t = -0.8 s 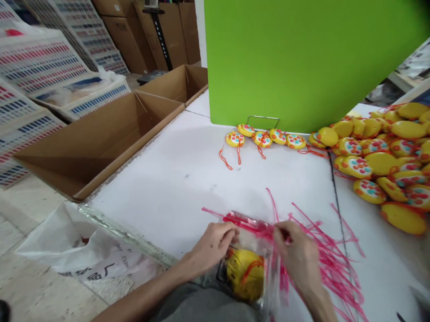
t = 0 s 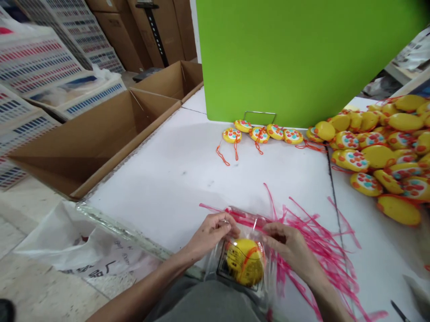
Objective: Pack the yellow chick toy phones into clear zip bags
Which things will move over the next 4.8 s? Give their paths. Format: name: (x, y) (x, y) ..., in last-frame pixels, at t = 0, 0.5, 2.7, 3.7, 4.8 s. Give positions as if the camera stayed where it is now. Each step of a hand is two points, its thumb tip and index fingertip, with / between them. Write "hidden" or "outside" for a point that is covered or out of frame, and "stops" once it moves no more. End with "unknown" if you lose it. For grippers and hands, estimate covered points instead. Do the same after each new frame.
yellow chick toy phone: (293, 136) (293, 136) (273, 172) (270, 272) (240, 278)
clear plastic bag: hidden hidden (242, 233) (241, 272) (237, 267)
left hand: (235, 226)/(236, 229) (224, 227)/(224, 233) (247, 238)/(252, 230) (248, 244)/(251, 245) (234, 222)/(235, 229)
right hand: (263, 236)/(262, 234) (271, 244)/(268, 249) (280, 167)/(272, 167) (284, 275)/(276, 244) (246, 241)/(247, 247)

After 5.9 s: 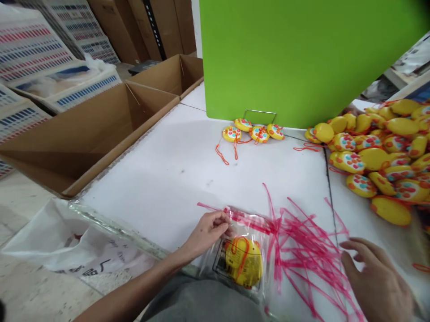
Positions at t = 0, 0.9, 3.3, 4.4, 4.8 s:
yellow chick toy phone: (243, 260) (240, 257) (116, 139) stops
yellow chick toy phone: (243, 124) (243, 124) (243, 166) (264, 199) (274, 190)
clear plastic bag: (243, 253) (239, 253) (116, 139) stops
left hand: (230, 226)/(231, 228) (222, 227)/(218, 231) (240, 172)/(245, 160) (243, 254)/(243, 258) (239, 255)/(241, 255)
right hand: (332, 251)/(330, 244) (280, 242)/(272, 241) (270, 201)/(277, 184) (274, 202)/(268, 198) (278, 193)/(277, 193)

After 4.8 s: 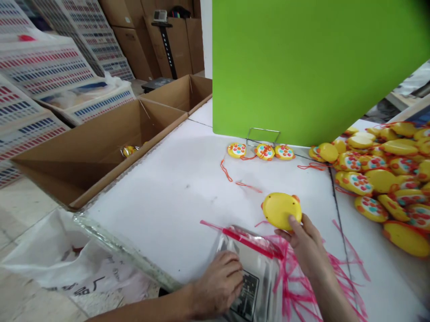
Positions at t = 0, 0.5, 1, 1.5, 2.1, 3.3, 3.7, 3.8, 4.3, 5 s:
yellow chick toy phone: (282, 211) (272, 246) (273, 270) (256, 255) (244, 299) (247, 289) (246, 280) (247, 281) (244, 279) (181, 199)
clear plastic bag: (249, 279) (249, 279) (249, 279) (236, 288) (236, 282) (244, 285) (244, 277) (244, 278) (241, 276) (175, 199)
left hand: (245, 282)/(247, 281) (244, 268)/(246, 263) (248, 267)/(250, 266) (226, 246)/(230, 244) (225, 238)/(227, 227) (235, 255)/(242, 261) (235, 250)/(235, 252) (235, 250)/(234, 253) (228, 248)/(226, 249) (149, 205)/(140, 209)
right hand: (286, 215)/(285, 214) (283, 257)/(280, 239) (285, 284)/(277, 266) (268, 268)/(267, 242) (254, 278)/(248, 274) (272, 251)/(272, 251) (354, 291)/(351, 278) (329, 281)/(325, 271) (267, 263)/(268, 266) (294, 231)/(287, 230)

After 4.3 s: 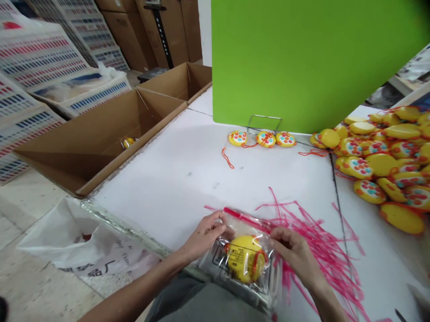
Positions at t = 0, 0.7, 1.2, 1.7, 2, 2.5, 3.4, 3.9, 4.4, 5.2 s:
yellow chick toy phone: (246, 258) (183, 187) (119, 136) hidden hidden hidden hidden hidden hidden hidden
yellow chick toy phone: (286, 140) (286, 140) (280, 133) (275, 151) (261, 193) (261, 258) (246, 237) (240, 273) (242, 265) (245, 250)
clear plastic bag: (243, 254) (178, 187) (116, 135) hidden hidden hidden hidden hidden hidden hidden
clear plastic bag: hidden (242, 222) (242, 222) (242, 222) (242, 222) (242, 222) (232, 262) (239, 263) (237, 260) (243, 248)
left hand: (231, 228)/(228, 229) (154, 185)/(145, 188) unknown
right hand: (268, 240)/(268, 243) (294, 211)/(287, 211) (278, 139)/(281, 133) (278, 155)/(274, 154) (273, 196)/(265, 192) (271, 262)/(262, 240) (262, 246)/(261, 221) (246, 245)/(249, 260) (243, 230)/(239, 231) (349, 255)/(351, 257)

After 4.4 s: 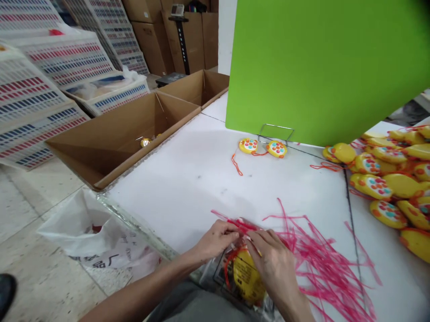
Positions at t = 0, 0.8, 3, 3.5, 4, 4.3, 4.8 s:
yellow chick toy phone: (248, 276) (252, 260) (107, 133) (129, 146) (129, 146) hidden hidden
yellow chick toy phone: (277, 148) (277, 148) (277, 148) (273, 147) (272, 187) (271, 255) (265, 238)
clear plastic bag: (243, 270) (250, 258) (107, 133) (127, 145) (127, 145) hidden hidden
left hand: (242, 237)/(246, 243) (239, 226)/(239, 232) (212, 215)/(218, 209) unknown
right hand: (250, 240)/(246, 240) (364, 281)/(366, 284) unknown

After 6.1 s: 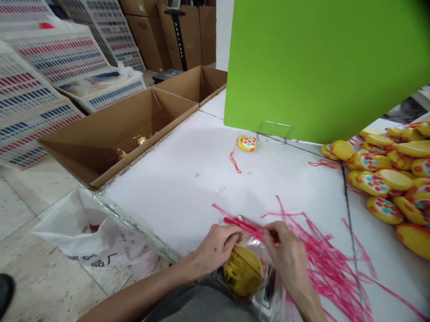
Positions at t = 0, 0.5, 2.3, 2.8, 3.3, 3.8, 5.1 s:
yellow chick toy phone: (243, 271) (245, 262) (113, 120) (114, 152) (114, 152) hidden hidden
yellow chick toy phone: (247, 143) (247, 143) (247, 143) (243, 144) (262, 159) (275, 253) (256, 250)
clear plastic bag: (245, 265) (245, 257) (112, 117) (112, 151) (112, 151) hidden hidden
clear plastic bag: hidden hidden (238, 226) (238, 226) (238, 226) (249, 274) (239, 269)
left hand: (239, 236)/(247, 242) (239, 228)/(239, 233) (140, 156)/(135, 146) unknown
right hand: (269, 232)/(269, 235) (352, 276)/(351, 266) unknown

